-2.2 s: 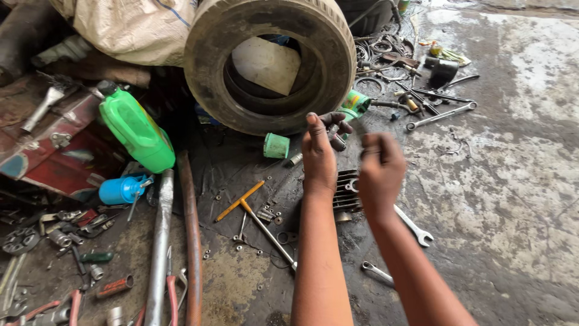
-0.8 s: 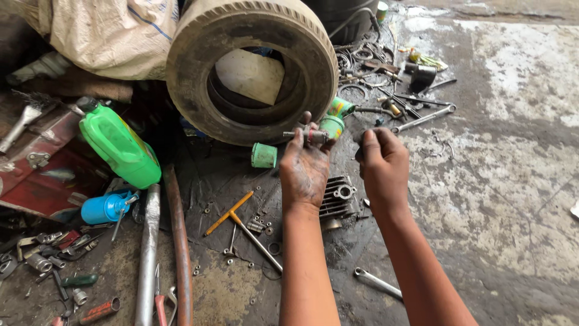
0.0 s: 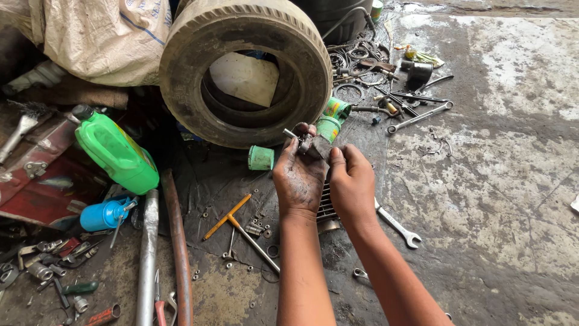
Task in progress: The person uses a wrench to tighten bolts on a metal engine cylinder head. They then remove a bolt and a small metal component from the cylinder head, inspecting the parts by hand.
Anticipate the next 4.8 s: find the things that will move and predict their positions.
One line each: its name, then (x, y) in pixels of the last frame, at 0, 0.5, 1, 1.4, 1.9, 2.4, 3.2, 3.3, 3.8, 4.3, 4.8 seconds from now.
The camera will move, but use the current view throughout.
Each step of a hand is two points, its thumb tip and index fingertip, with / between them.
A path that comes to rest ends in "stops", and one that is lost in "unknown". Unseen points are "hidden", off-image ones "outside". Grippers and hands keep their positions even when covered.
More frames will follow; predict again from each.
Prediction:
small metal engine part with protruding stud: (305, 144) (306, 150) (308, 152) (303, 160) (299, 155) (312, 142) (322, 170) (322, 174) (314, 171) (330, 173) (330, 161)
flat dark metal bar tool: (322, 149) (323, 146) (348, 156) (358, 138) (312, 162) (384, 117) (366, 158) (384, 142) (324, 170) (335, 162) (336, 166)
left hand: (292, 140)/(304, 126) (294, 140)/(308, 122) (289, 143)/(306, 127) (281, 145)/(301, 133) (282, 140)/(306, 128) (290, 130)/(306, 116) (304, 152)/(313, 143) (302, 153)/(319, 146) (293, 155)/(319, 155) (309, 153)/(328, 150) (318, 153)/(328, 141)
right hand: (335, 148)/(336, 162) (335, 151)/(332, 156) (355, 142)/(346, 159) (349, 152)/(343, 160) (334, 161)/(329, 161) (388, 125)/(381, 135) (369, 149)/(361, 161) (374, 153)/(362, 160) (337, 173)/(337, 179) (344, 165)/(343, 176) (348, 165)/(348, 177)

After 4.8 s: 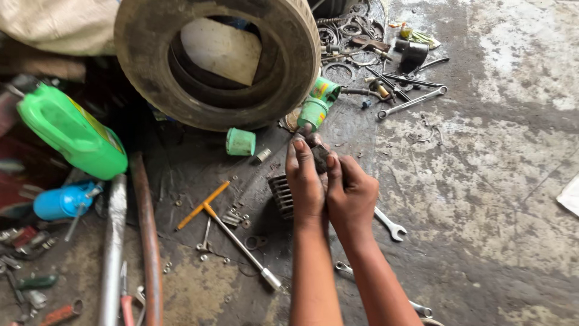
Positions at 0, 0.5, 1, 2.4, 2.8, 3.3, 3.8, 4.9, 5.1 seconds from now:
small metal engine part with protruding stud: (316, 150) (308, 153) (303, 146) (311, 164) (302, 164) stops
flat dark metal bar tool: (321, 157) (315, 161) (312, 154) (328, 154) (317, 160) (313, 163) (312, 164) (315, 168) (322, 163)
left hand: (302, 142)/(314, 129) (290, 145)/(304, 129) (287, 136)/(299, 122) (283, 141)/(301, 124) (273, 142)/(293, 126) (278, 142)/(302, 136) (277, 142)/(305, 138) stops
right hand: (334, 156)/(333, 169) (328, 157)/(326, 169) (325, 150)/(323, 160) (336, 159)/(336, 157) (326, 168)/(322, 157) (320, 165)/(320, 156) (321, 166)/(322, 157) (324, 169)/(322, 161) (328, 167)/(326, 161)

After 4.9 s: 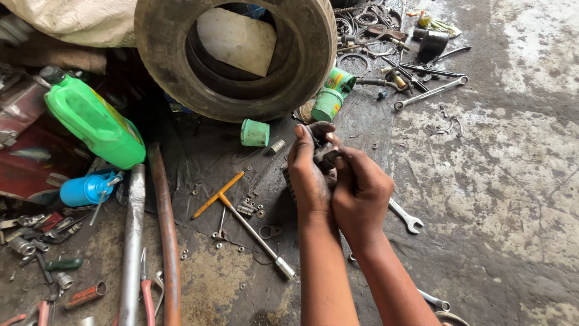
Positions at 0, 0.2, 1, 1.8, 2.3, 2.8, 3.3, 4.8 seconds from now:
small metal engine part with protruding stud: (323, 154) (322, 155) (318, 158) (321, 146) (334, 152) (312, 153) (287, 156) (317, 150)
flat dark metal bar tool: (333, 158) (340, 153) (338, 149) (331, 151) (351, 146) (325, 153) (308, 170) (324, 168)
left hand: (295, 128)/(327, 132) (295, 127)/(327, 129) (280, 136)/(329, 135) (290, 129)/(318, 133) (301, 127)/(328, 136) (278, 135)/(304, 140) (247, 153)/(282, 151) (287, 141)/(309, 137)
right hand: (343, 158)/(340, 151) (346, 157)/(344, 151) (340, 158)/(348, 149) (344, 156)/(345, 160) (352, 150)/(352, 154) (331, 154)/(332, 159) (320, 167)/(317, 173) (337, 169)/(337, 169)

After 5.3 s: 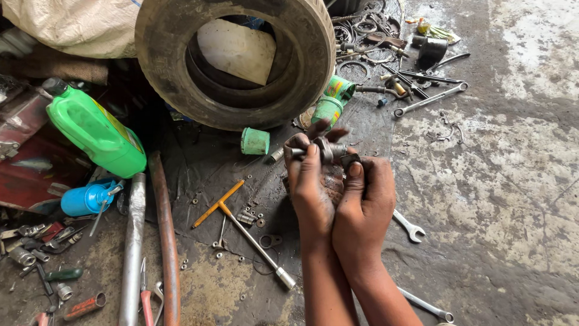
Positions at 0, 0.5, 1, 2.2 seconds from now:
small metal engine part with protruding stud: (326, 151) (326, 156) (344, 146) (355, 142)
flat dark metal bar tool: (350, 162) (351, 148) (370, 137) (373, 134)
left hand: (310, 146)/(311, 140) (311, 139)/(324, 136) (351, 155)/(342, 124) (360, 147)/(352, 131)
right hand: (355, 166)/(350, 172) (354, 151)/(348, 162) (372, 141)/(367, 144) (381, 138)/(378, 143)

